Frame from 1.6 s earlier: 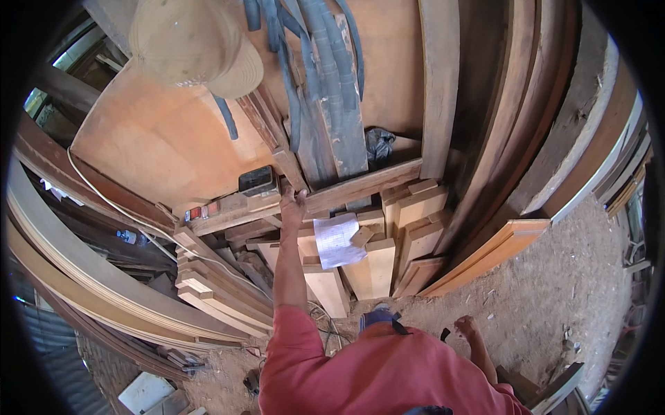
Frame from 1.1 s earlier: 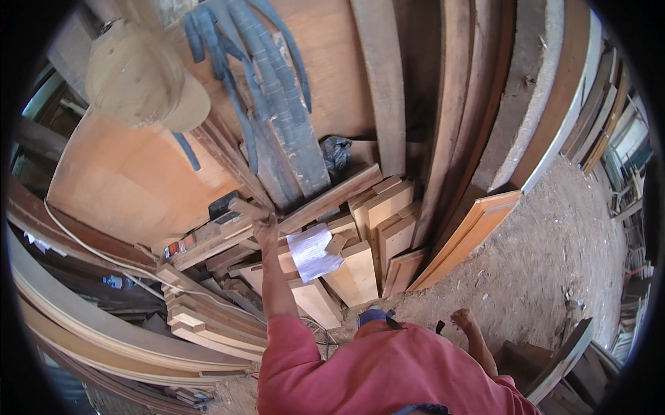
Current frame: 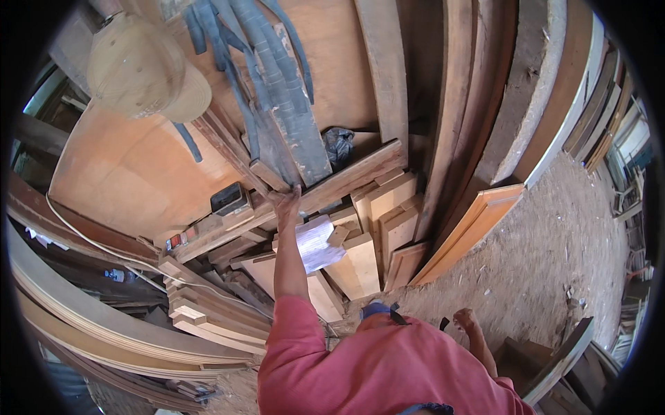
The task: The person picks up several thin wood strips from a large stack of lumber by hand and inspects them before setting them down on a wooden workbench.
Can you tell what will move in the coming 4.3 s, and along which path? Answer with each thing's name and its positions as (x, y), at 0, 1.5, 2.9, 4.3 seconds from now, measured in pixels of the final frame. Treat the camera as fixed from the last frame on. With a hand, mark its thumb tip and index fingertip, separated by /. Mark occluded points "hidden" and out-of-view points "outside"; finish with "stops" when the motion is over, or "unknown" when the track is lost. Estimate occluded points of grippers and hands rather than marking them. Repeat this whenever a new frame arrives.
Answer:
short thin wood strip: (271, 177) (322, 148) (318, 147) hidden
left hand: (307, 188)/(292, 184) (336, 166)/(335, 161) (330, 154)/(310, 152) (456, 342)/(455, 335)
right hand: (457, 320)/(457, 325) (457, 326)/(456, 330) (458, 330)/(456, 334) (467, 394)/(460, 396)

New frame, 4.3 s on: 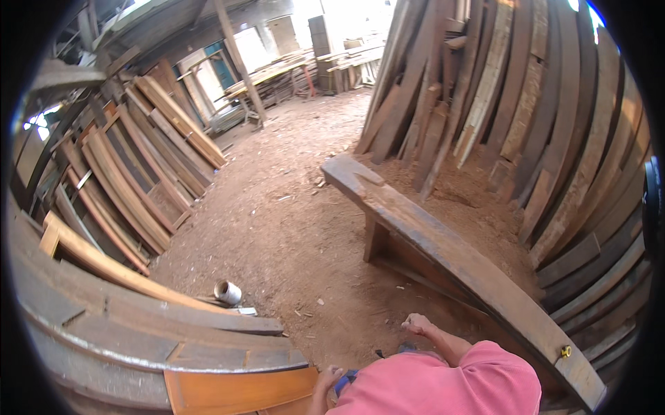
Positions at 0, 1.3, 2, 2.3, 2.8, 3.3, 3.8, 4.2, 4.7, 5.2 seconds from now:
yellow and black tape measure: (565, 353) (565, 353) (561, 356) (555, 354) (500, 325) (445, 319) hidden hidden hidden (351, 350)
left hand: (344, 370)/(340, 368) (407, 312)/(404, 315) (463, 321)/(458, 323) (454, 316)/(450, 322) (459, 312)/(456, 311) (331, 357)/(331, 360) (373, 362)/(377, 364) (394, 361)/(395, 365) (392, 384)/(393, 387) outside
right hand: (404, 325)/(410, 329) (546, 348)/(556, 353) (554, 362)/(564, 361) (550, 356)/(555, 357) (494, 331)/(498, 329) (444, 325)/(449, 320) (430, 315)/(435, 312) (431, 312)/(431, 309) (405, 314)/(405, 306) (356, 354)/(355, 345)

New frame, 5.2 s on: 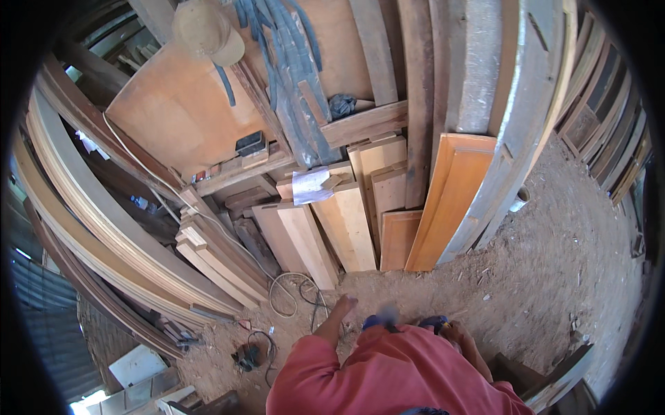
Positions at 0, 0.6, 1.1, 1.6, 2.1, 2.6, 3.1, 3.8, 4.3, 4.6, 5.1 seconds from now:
long grey weathered plank: (478, 71) (478, 71) (478, 71) (478, 71) (478, 71) (478, 71) (478, 71) (478, 71) (478, 71) (478, 71) outside
left hand: (358, 300)/(356, 300) (373, 301)/(372, 308) (357, 279)/(357, 286) (360, 262)/(362, 274) (333, 139)/(390, 140) (240, 98)/(300, 87) (224, 71)/(238, 29) (328, 122)/(358, 103) (358, 213)/(366, 192) (441, 141)/(432, 111) (480, 97)/(450, 72)
right hand: (440, 330)/(447, 330) (459, 297)/(468, 302) (442, 299)/(449, 303) (427, 301)/(433, 303) (421, 296)/(424, 293) (409, 289)/(419, 298) (409, 287)/(419, 297) (413, 292)/(419, 296) (416, 296)/(424, 302) (423, 281)/(430, 289) (451, 295)/(452, 294)

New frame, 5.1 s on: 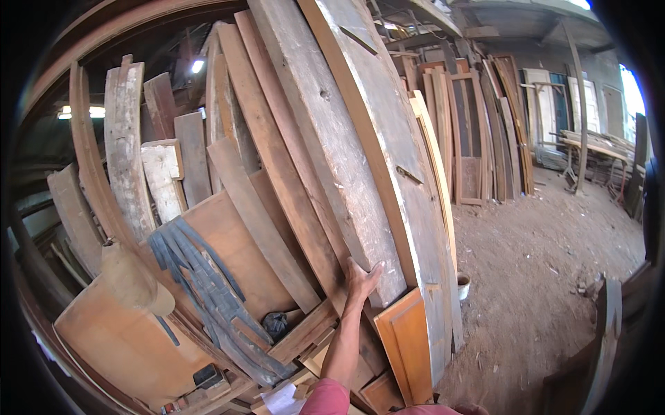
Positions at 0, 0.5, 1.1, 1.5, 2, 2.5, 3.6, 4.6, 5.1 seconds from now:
yellow and black tape measure: hidden hidden (471, 336) (489, 347) (495, 352) (493, 353) (489, 350) (482, 334) (450, 323)
orange varnished wood panel: (406, 344) (406, 344) (431, 355) (452, 380) (458, 384) (458, 389) (447, 386) (449, 362) (414, 344)
long grey weathered plank: (338, 156) (333, 189) (339, 228) (339, 228) (356, 248) (321, 285) (296, 234) (337, 203) (339, 205)
left hand: (382, 265)/(348, 258) (371, 288)/(345, 281) (419, 362)/(412, 359) (424, 383)/(425, 360) (370, 276)/(349, 268) (348, 330)/(334, 314) (361, 314)/(329, 311) (389, 301)/(361, 287) (392, 336)/(373, 319)
right hand: (465, 400)/(466, 398) (485, 380)/(480, 378) (469, 342)/(466, 336) (478, 363)/(471, 350) (486, 367)/(480, 354) (492, 368)/(481, 358) (482, 364)/(475, 353) (473, 336)/(467, 333) (440, 321)/(440, 320)

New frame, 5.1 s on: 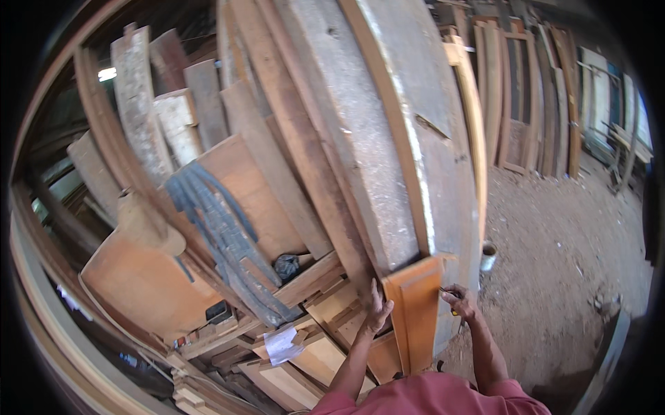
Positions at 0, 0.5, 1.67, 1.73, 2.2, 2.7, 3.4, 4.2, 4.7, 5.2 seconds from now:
yellow and black tape measure: (455, 301) (474, 348) hidden hidden hidden hidden (601, 305) (614, 315) hidden hidden
orange varnished wood panel: (416, 311) (421, 316) (432, 334) stops
left hand: (393, 301)/(378, 277) (390, 301)/(385, 292) (456, 352)/(453, 353) (467, 349)/(464, 349) (488, 348)/(482, 349) (541, 294)/(538, 295) (557, 281)/(556, 283) (603, 242)/(600, 244) (609, 261)/(608, 262) (606, 269)/(603, 271)
right hand: (447, 295)/(447, 294) (465, 346)/(467, 348) outside outside outside (558, 351)/(551, 361) (600, 299)/(598, 308) (617, 311)/(612, 323) (615, 314)/(609, 325) (620, 304)/(615, 316)

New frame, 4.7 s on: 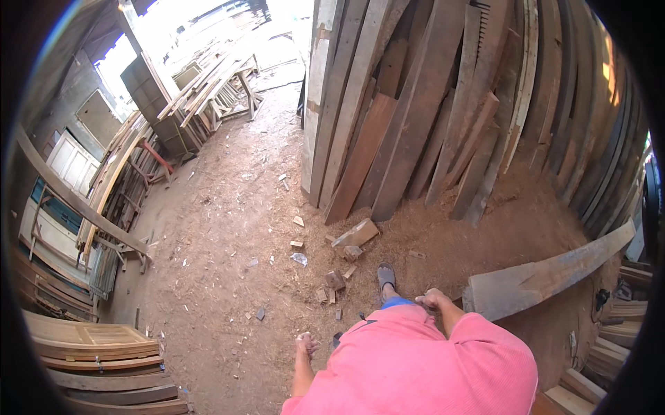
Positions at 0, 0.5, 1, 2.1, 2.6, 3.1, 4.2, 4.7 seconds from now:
left hand: (306, 334)/(309, 335) (328, 340)/(328, 340) (331, 319)/(330, 320) (362, 308)/(359, 309) (348, 288)/(349, 288) (337, 305)/(335, 306) (459, 346)/(454, 344) (549, 324)/(549, 317)
right hand: (415, 299)/(425, 299) (403, 298)/(412, 295) (418, 321)/(428, 324) (445, 351)/(448, 358) (403, 348)/(410, 355) (388, 364)/(392, 374) (470, 400)/(464, 402) (501, 404)/(494, 408)

